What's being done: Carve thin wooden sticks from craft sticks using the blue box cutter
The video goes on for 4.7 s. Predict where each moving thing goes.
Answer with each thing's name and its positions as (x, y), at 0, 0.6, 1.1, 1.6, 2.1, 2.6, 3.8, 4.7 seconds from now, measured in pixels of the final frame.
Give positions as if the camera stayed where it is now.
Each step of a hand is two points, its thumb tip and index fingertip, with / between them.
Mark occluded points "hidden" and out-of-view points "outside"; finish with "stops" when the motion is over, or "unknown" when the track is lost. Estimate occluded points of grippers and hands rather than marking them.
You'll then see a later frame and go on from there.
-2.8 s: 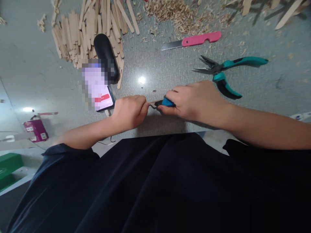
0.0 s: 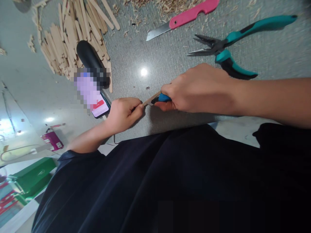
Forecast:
blue box cutter: (163, 98) (169, 95) (162, 99) (162, 99) (162, 98) (163, 97) (144, 99) (166, 112)
wooden craft stick: (150, 100) (150, 99) (149, 101) (149, 101) (149, 101) (149, 101) (127, 96) (137, 93)
left hand: (141, 105)/(131, 115) (140, 104)/(132, 114) (142, 105)/(135, 115) (141, 106)/(133, 115) (140, 106)/(130, 115) (140, 105)/(130, 115) (138, 95)/(137, 102) (144, 97)/(144, 106)
right hand: (154, 105)/(173, 99) (157, 104)/(174, 99) (152, 104)/(168, 99) (152, 106)/(171, 98) (150, 107)/(174, 100) (156, 104)/(176, 101) (124, 117)/(144, 113) (139, 101)/(149, 107)

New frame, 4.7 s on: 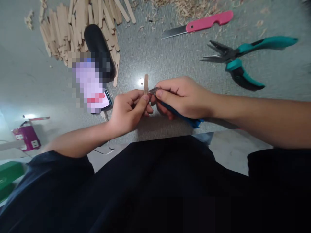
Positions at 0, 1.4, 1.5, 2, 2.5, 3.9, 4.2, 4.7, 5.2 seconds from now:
blue box cutter: (177, 113) (183, 128) (183, 128) (186, 120) (182, 117) (182, 118) (183, 115) (181, 114) (180, 114)
wooden craft stick: (146, 88) (152, 92) (152, 92) (151, 91) (151, 92) (152, 92) (152, 91) stops
left hand: (154, 93)/(150, 105) (157, 100)/(148, 112) (157, 100)/(147, 112) (155, 99)/(149, 114) (160, 101)/(151, 113) (163, 99)/(153, 112) (162, 99)/(153, 111) stops
right hand: (147, 98)/(157, 106) (151, 101)/(161, 113) (152, 101)/(160, 114) (144, 102)/(160, 112) (143, 98)/(157, 108) (152, 101)/(162, 112) (150, 102)/(164, 111) (153, 98)/(161, 108) (154, 100)/(162, 109)

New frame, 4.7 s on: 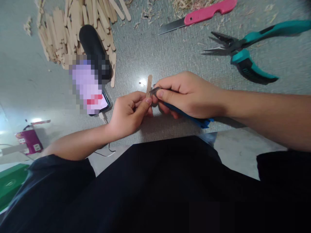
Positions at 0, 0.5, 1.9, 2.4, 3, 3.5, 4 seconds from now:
blue box cutter: (183, 113) (181, 113) (185, 125) (186, 130) (186, 121) (183, 118) (184, 116)
left hand: (158, 95)/(152, 109) (159, 96)/(152, 109) (157, 99)/(151, 114) (154, 101)/(149, 114) (157, 97)/(151, 113) (160, 97)/(150, 109) (165, 101)/(148, 111)
right hand: (152, 97)/(161, 107) (153, 99)/(162, 108) (150, 104)/(163, 115) (148, 105)/(163, 118) (145, 103)/(157, 113) (144, 101)/(158, 112) (151, 103)/(162, 114)

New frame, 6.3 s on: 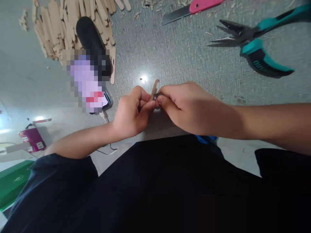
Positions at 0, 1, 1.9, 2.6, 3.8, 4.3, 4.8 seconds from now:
blue box cutter: (202, 137) (187, 116) (188, 116) (188, 110) (186, 119) (190, 127) (200, 133)
wooden craft stick: (154, 92) (152, 87) (150, 86) (152, 88) (152, 85) (154, 88) (153, 90)
left hand: (162, 101)/(145, 107) (162, 98)/(145, 102) (162, 94)/(145, 100) (164, 95)/(146, 103) (162, 91)/(145, 102) (162, 97)/(146, 107) (162, 101)/(145, 109)
right hand: (156, 98)/(169, 110) (143, 98)/(161, 110) (151, 92)/(156, 108) (151, 85)/(160, 98) (151, 95)/(159, 108) (150, 101)/(165, 112) (150, 101)/(166, 111)

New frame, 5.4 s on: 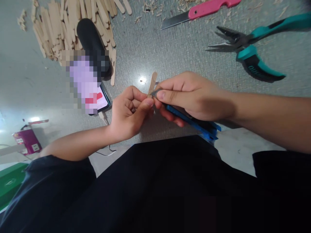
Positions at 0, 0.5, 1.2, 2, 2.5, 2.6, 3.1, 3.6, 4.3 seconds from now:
blue box cutter: (188, 118) (187, 116) (189, 115) (187, 115) (187, 112) (187, 112) (194, 115) (189, 107) (189, 101)
wooden craft stick: (152, 86) (153, 85) (154, 84) (155, 85) (156, 84) (155, 84) (157, 90) (153, 86) (155, 105)
left hand: (160, 97)/(144, 105) (162, 94)/(146, 104) (166, 96)/(145, 102) (170, 101)/(145, 104) (168, 97)/(148, 103) (168, 96)/(147, 103) (173, 104)/(149, 107) (172, 102)/(147, 99) (153, 85)/(154, 99)
right hand: (146, 97)/(160, 110) (148, 97)/(161, 111) (151, 97)/(161, 110) (152, 98)/(163, 112) (154, 95)/(165, 110) (156, 95)/(164, 109) (150, 105)/(164, 114) (159, 88)/(158, 102) (151, 93)/(167, 92)

